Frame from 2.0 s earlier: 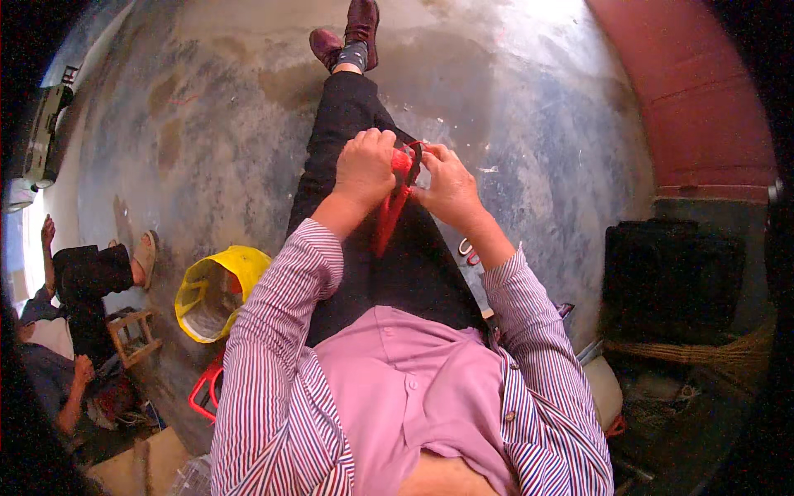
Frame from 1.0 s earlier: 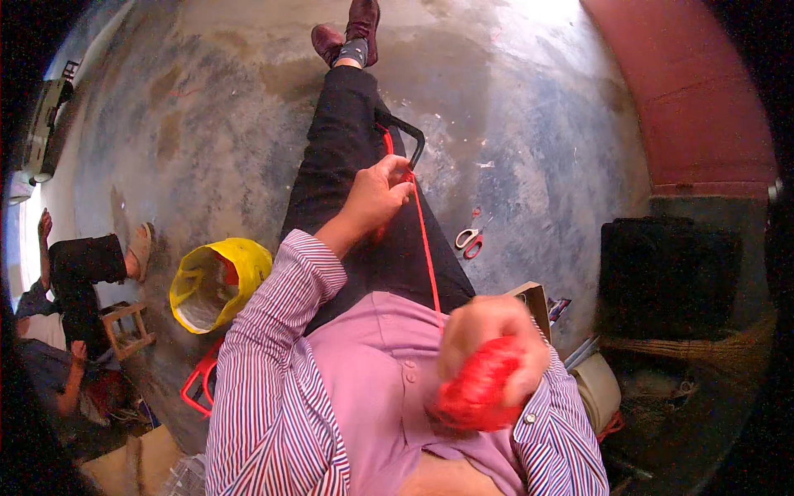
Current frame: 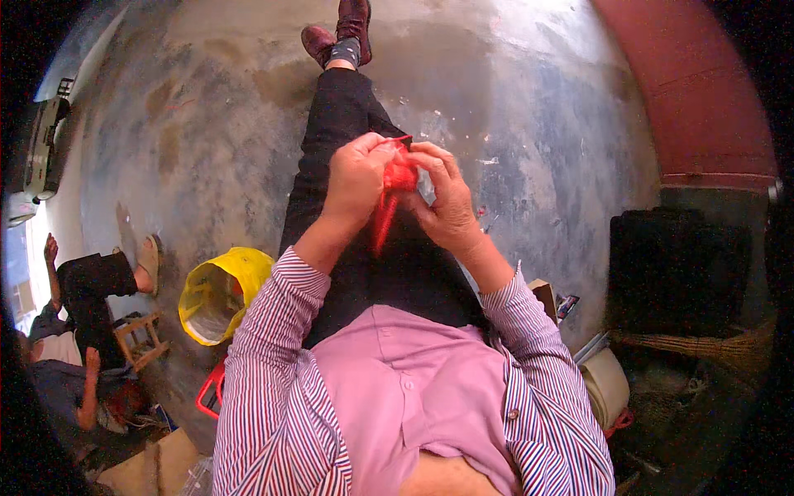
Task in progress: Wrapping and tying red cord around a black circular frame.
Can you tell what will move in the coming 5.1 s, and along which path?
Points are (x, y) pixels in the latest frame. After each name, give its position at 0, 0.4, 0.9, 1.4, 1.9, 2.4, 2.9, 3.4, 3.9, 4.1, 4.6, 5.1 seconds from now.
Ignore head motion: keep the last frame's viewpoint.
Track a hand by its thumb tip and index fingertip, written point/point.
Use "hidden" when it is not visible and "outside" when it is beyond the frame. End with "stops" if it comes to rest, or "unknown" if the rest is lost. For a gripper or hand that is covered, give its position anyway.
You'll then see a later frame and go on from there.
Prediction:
red cord bundle: (398, 174) (533, 264) (472, 238) (389, 152) (445, 171) (490, 311) (413, 169) (419, 159) (506, 283) (523, 253) (414, 191) (400, 156)
black frame partly wrapped in red cord: (391, 201) (387, 176) (383, 163) (391, 183) (392, 161) (394, 165) (388, 181) (391, 181) (391, 181) (394, 184) (382, 136) (392, 186)
left hand: (390, 143)/(395, 156) (390, 137)/(394, 150) (453, 231)/(448, 197) (385, 149)/(389, 133) (404, 184)/(396, 165) (407, 181)/(401, 156) (378, 125)/(389, 129) (394, 119)/(398, 135) (394, 152)/(396, 158) (401, 172)/(403, 166) (409, 186)/(419, 165) (391, 153)/(388, 149)
right hand: (409, 186)/(414, 155) (560, 245)/(525, 230) (487, 212)/(457, 212) (411, 172)/(413, 143) (463, 178)/(468, 160) (501, 311)/(474, 261) (441, 168)/(430, 149) (418, 165)/(420, 144) (529, 257)/(498, 232) (541, 221)/(526, 210) (453, 187)/(424, 177) (404, 174)/(410, 151)

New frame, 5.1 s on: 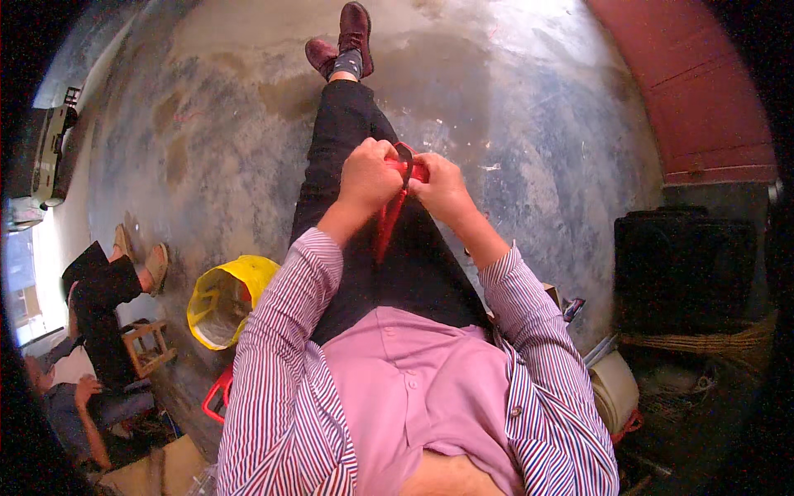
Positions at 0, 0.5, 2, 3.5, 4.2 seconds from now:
red cord bundle: (403, 170) (438, 311) (586, 285) (477, 234) (501, 306)
black frame partly wrapped in red cord: (396, 198) (399, 177) (394, 201) (397, 180) (387, 204)
left hand: (394, 167)/(392, 163) (410, 200)/(406, 180) (402, 166)/(402, 173) (409, 201)/(403, 182) (381, 151)/(393, 151)
right hand: (407, 187)/(413, 164) (448, 304)/(445, 275) (600, 275)/(581, 260) (513, 231)/(502, 217) (511, 303)/(531, 283)

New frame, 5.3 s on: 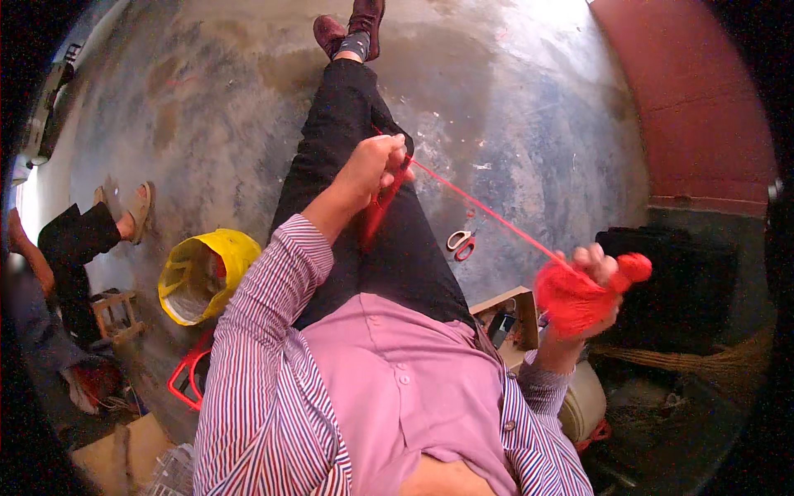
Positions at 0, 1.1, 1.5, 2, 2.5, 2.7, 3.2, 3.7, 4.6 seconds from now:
red cord bundle: (586, 294) (397, 148) (412, 159) (487, 157) (568, 340) (480, 232) (394, 164) (532, 266) (382, 164)
black frame partly wrapped in red cord: (390, 188) (389, 198) (389, 189) (394, 162) (395, 158) (381, 186) (379, 197) (383, 183) (383, 200)
left hand: (398, 134)/(400, 153) (389, 152)/(401, 129) (391, 162)/(393, 146) (400, 178)/(398, 157) (409, 172)/(403, 149) (383, 130)/(392, 132) (386, 127)/(393, 140) (396, 142)/(396, 149) (373, 152)/(385, 139)
right hand: (628, 272)/(616, 243) (467, 180)/(441, 170) (408, 177)/(418, 151) (512, 161)/(502, 139) (618, 331)/(583, 296) (480, 235)/(483, 219) (401, 180)/(412, 149) (561, 244)/(527, 239) (458, 170)/(433, 166)

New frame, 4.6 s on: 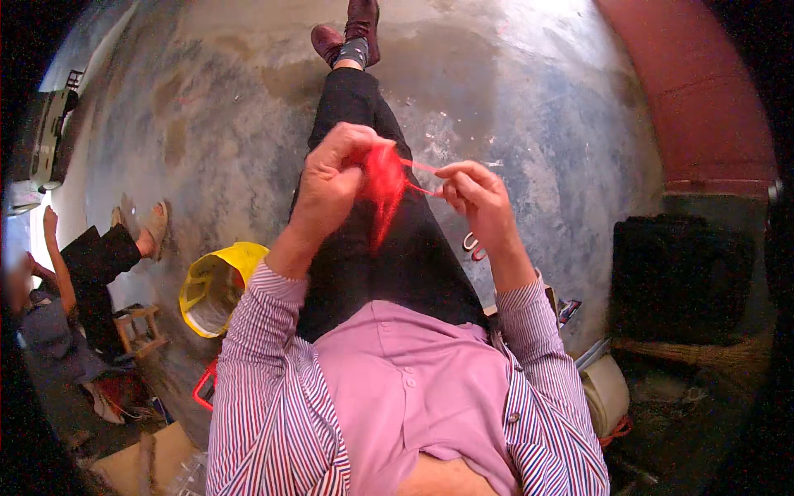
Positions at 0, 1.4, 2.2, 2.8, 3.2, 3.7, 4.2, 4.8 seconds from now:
red cord bundle: (383, 174) (552, 376) (407, 163) (551, 296) (488, 261) (327, 139) (489, 203) (582, 470)
black frame partly wrapped in red cord: (387, 208) (403, 165) (391, 190) (396, 190) (390, 181) (390, 181) (392, 167) (397, 167)
left hand: (375, 163)/(384, 150) (420, 182)/(416, 167) (397, 129)/(404, 138) (402, 160)/(399, 161) (452, 239)/(448, 223) (373, 153)/(389, 137) (412, 192)/(405, 172) (414, 182)/(408, 164)
right hand: (461, 173)/(437, 171) (620, 381)/(586, 342) (414, 179)/(415, 145) (560, 273)/(554, 265) (505, 237)/(476, 236) (421, 174)/(418, 152) (527, 220)/(520, 192) (636, 444)/(596, 436)

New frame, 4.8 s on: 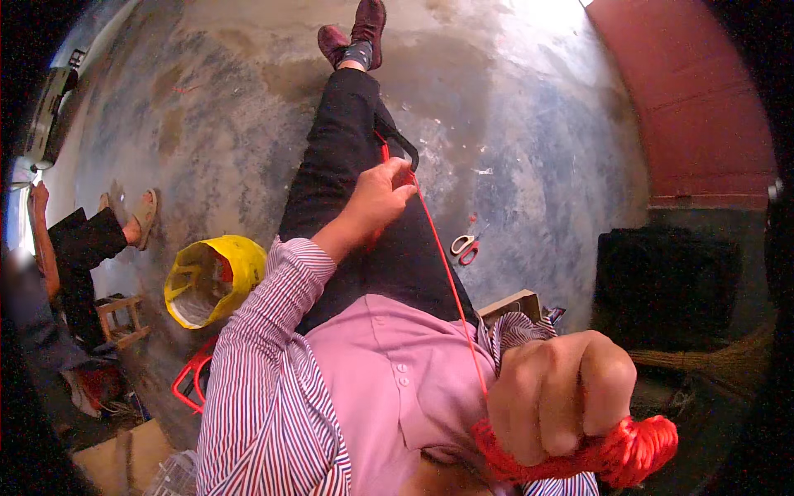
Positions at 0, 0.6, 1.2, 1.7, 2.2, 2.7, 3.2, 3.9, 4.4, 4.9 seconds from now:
red cord bundle: (589, 454) (397, 157) (592, 267) (464, 258) (387, 151) (408, 163) (489, 314) (414, 175) (446, 152) (520, 279)
black frame partly wrapped in red cord: (398, 166) (387, 182) (393, 190) (392, 187) (392, 187) (392, 189) (397, 173) (385, 195) (390, 191) (391, 199)
left hand: (412, 184)/(407, 165) (373, 126)/(375, 138) (405, 154)/(403, 159) (462, 262)/(465, 229) (373, 118)/(380, 90) (393, 165)/(392, 150) (412, 188)/(407, 173) (391, 153)/(398, 158) (397, 143)/(400, 152) (398, 171)/(400, 169)
right hand: (640, 424)/(599, 421) (408, 176)/(415, 150) (622, 249)/(601, 238) (484, 226)/(452, 223) (487, 156)/(431, 168) (415, 177)/(423, 155) (510, 329)/(468, 284) (431, 182)/(423, 161) (474, 144)/(472, 139) (545, 242)/(520, 247)

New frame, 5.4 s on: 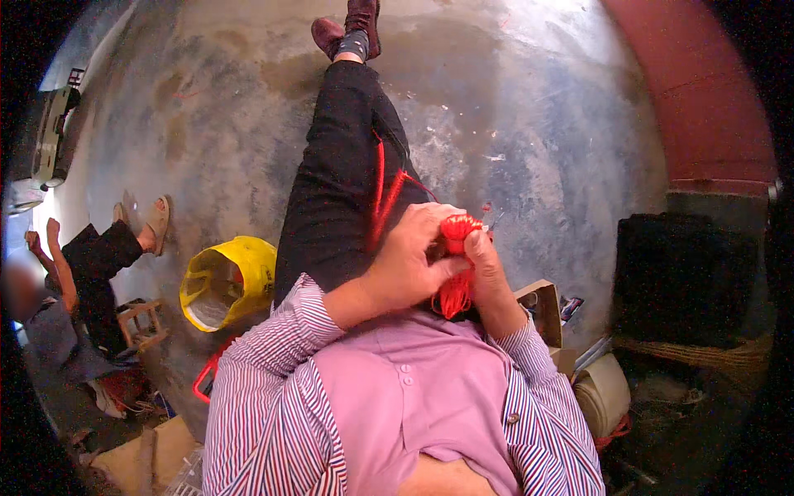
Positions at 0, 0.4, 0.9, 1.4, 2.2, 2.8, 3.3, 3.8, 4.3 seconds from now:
red cord bundle: (457, 263) (323, 123) (479, 163) (473, 209) (493, 259) (389, 168) (619, 216) (523, 253) (382, 172)
black frame partly wrapped in red cord: (391, 186) (391, 186) (389, 179) (393, 173) (392, 183) (386, 200) (389, 201) (385, 150) (385, 150)
left hand: (468, 258)/(463, 219) (364, 148)/(383, 119) (402, 183)/(395, 174) (414, 197)/(411, 190) (417, 169)/(410, 156) (365, 132)/(370, 139) (396, 146)/(401, 173) (406, 188)/(397, 184) (371, 156)/(374, 130)
right hand: (474, 227)/(439, 225) (447, 155)/(438, 146) (512, 168)/(508, 152) (476, 178)/(467, 168) (467, 279)/(476, 275) (409, 184)/(418, 157) (628, 213)/(623, 205) (538, 247)/(519, 239) (454, 170)/(444, 163)

